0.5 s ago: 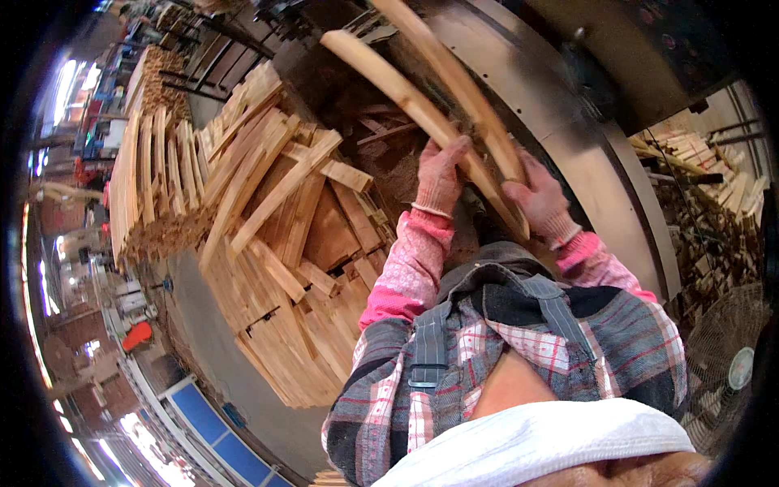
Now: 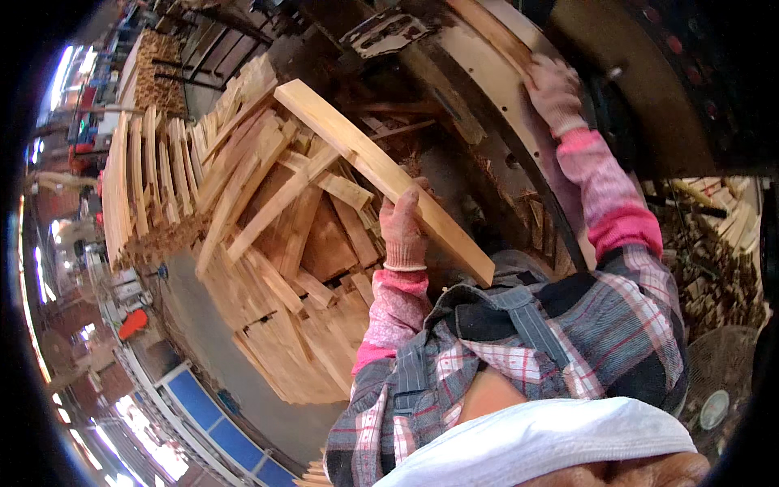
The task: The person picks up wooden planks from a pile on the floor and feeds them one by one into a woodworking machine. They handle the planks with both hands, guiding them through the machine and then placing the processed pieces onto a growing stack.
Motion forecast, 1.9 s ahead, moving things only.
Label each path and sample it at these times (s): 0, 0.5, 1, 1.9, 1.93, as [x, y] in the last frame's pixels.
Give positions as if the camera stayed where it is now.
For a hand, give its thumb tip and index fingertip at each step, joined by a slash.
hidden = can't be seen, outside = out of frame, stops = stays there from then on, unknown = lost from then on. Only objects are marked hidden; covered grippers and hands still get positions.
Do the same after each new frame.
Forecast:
long wooden plank: [489, 29] [455, 32] hidden hidden hidden
pale wooden plank: [387, 174] [426, 123] [511, 43] hidden hidden
pale wooden plank: [285, 196] [285, 196] [285, 196] [306, 52] [315, 29]
left hand: [414, 187]/[412, 174] [459, 157]/[459, 144] [309, 196]/[317, 197] [328, 23]/[339, 20] [332, 20]/[342, 17]
right hand: [530, 76]/[534, 67] [503, 226]/[513, 173] [557, 102]/[560, 83] [398, 18]/outside [407, 17]/outside

